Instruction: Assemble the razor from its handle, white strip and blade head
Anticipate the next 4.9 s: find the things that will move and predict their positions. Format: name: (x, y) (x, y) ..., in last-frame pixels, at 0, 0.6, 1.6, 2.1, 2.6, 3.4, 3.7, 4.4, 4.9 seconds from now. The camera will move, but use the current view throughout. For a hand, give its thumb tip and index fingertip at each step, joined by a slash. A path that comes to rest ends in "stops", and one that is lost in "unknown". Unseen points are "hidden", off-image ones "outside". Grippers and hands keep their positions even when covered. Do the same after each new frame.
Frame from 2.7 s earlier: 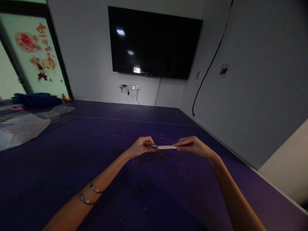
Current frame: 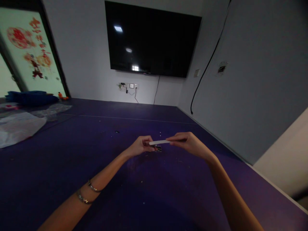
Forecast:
black and silver razor handle: (151, 146) (151, 145) (150, 144) (150, 142) (146, 137) (147, 138) stops
white toothbrush-like strip: (165, 142) (166, 142) (168, 140) (169, 137) (166, 134) (162, 151) (161, 154) stops
left hand: (156, 151)/(152, 146) (155, 151)/(152, 146) (155, 150)/(152, 146) (155, 148)/(151, 144) (150, 139)/(147, 138) (148, 139)/(150, 140) stops
right hand: (171, 143)/(166, 140) (172, 144)/(167, 141) (174, 143)/(169, 140) (174, 141)/(169, 136) (167, 137)/(165, 127) (161, 151)/(159, 144) stops

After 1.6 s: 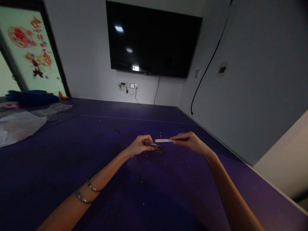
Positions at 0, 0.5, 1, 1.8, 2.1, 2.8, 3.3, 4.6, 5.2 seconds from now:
black and silver razor handle: (151, 144) (150, 142) (147, 137) (148, 138) (147, 138) (148, 138) (149, 139) (151, 143) (151, 143)
white toothbrush-like strip: (169, 141) (169, 137) (167, 134) (163, 151) (162, 154) (160, 154) (163, 154) (161, 157) (158, 158)
left hand: (156, 150)/(152, 146) (155, 148)/(151, 144) (151, 139)/(147, 138) (148, 139)/(150, 140) (148, 140)/(150, 140) (149, 140)/(151, 140) (150, 141)/(151, 141) (153, 145)/(153, 142) (154, 146)/(153, 142)
right hand: (174, 143)/(170, 140) (175, 141)/(170, 137) (167, 137)/(166, 127) (162, 151)/(160, 144) (161, 153)/(159, 145) (160, 154)/(159, 147) (161, 153)/(161, 146) (159, 156)/(160, 147) (156, 158)/(158, 148)

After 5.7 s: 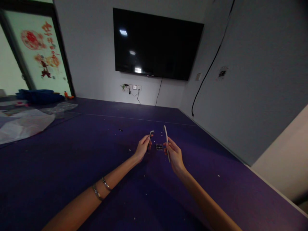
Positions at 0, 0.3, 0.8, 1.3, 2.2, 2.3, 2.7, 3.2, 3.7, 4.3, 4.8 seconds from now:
black and silver razor handle: (150, 137) (149, 137) (153, 139) (152, 140) (153, 140) (153, 140) (154, 141) (152, 140) (153, 141) (154, 142) (148, 137)
white toothbrush-like strip: (167, 143) (168, 136) (163, 138) (163, 139) (164, 139) (164, 139) (164, 139) (163, 138) (165, 137) (163, 139) (163, 143)
left hand: (151, 137)/(153, 136) (152, 138)/(153, 141) (154, 141)/(154, 146) (154, 141)/(154, 146) (154, 141)/(154, 147) (155, 141)/(154, 147) (155, 141)/(155, 147) (153, 140)/(154, 146) (153, 140)/(155, 145) (154, 141)/(155, 147) (150, 136)/(150, 141)
right hand: (166, 144)/(166, 138) (168, 137)/(166, 137) (165, 138)/(163, 142) (164, 139)/(162, 143) (165, 140)/(163, 142) (164, 140)/(163, 142) (165, 140)/(164, 142) (165, 139)/(164, 145) (165, 137)/(163, 140) (164, 139)/(162, 143) (163, 137)/(160, 137)

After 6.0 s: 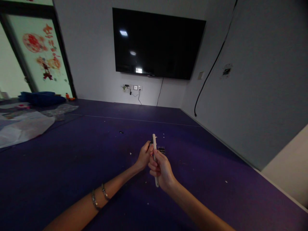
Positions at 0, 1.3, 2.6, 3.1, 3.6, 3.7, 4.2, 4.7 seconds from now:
white toothbrush-like strip: (155, 160) (155, 159) (168, 140) (163, 149) (165, 147) (165, 147) (160, 143) (162, 142)
right hand: (154, 149)/(154, 155) (154, 148)/(153, 155) (169, 139)/(170, 148) (164, 147)/(166, 154) (166, 146)/(168, 154) (166, 146)/(170, 154) (162, 143)/(159, 145) (163, 143)/(161, 142)

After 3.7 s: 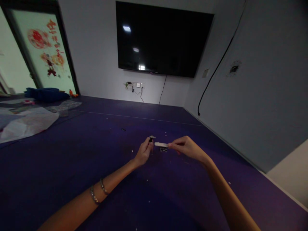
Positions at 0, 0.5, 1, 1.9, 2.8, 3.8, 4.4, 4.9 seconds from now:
black and silver razor handle: (150, 141) (154, 144) (154, 146) (154, 148) (156, 146) (153, 134) stops
white toothbrush-like strip: (167, 146) (162, 142) (164, 141) (162, 144) (164, 143) (161, 161) (157, 165) (157, 164)
left hand: (154, 142)/(153, 145) (158, 144)/(157, 147) (159, 148)/(158, 150) (157, 150)/(158, 152) (158, 150)/(159, 152) (158, 136)/(157, 140) stops
right hand: (169, 144)/(172, 153) (165, 141)/(162, 143) (165, 141)/(163, 140) (164, 144)/(162, 144) (167, 144)/(165, 144) (162, 151)/(163, 154) (158, 156)/(161, 158) (165, 146)/(164, 147)

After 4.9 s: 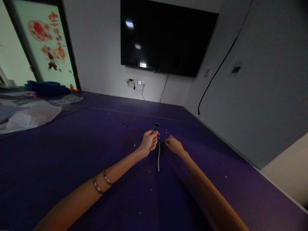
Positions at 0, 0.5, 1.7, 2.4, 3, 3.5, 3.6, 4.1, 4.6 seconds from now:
black and silver razor handle: (155, 130) (154, 130) (156, 138) (158, 139) (158, 139) (155, 131) (153, 132) (153, 131) (154, 154)
razor blade head: (164, 144) (164, 143) (160, 130) (160, 130) (160, 131) (159, 125) (156, 123) (157, 120) (154, 142)
left hand: (159, 131)/(159, 135) (159, 132)/(158, 135) (160, 140)/(157, 140) (161, 141)/(157, 142) (162, 142)/(158, 142) (157, 133)/(158, 132) (155, 130)/(157, 129) (156, 128)/(158, 128) (143, 129)/(144, 127)
right hand: (166, 142)/(164, 143) (166, 142)/(165, 142) (166, 131)/(161, 130) (164, 132)/(159, 131) (164, 133)/(159, 132) (169, 129)/(165, 125) (168, 129)/(165, 131) (153, 135)/(151, 138) (154, 149)/(157, 153)

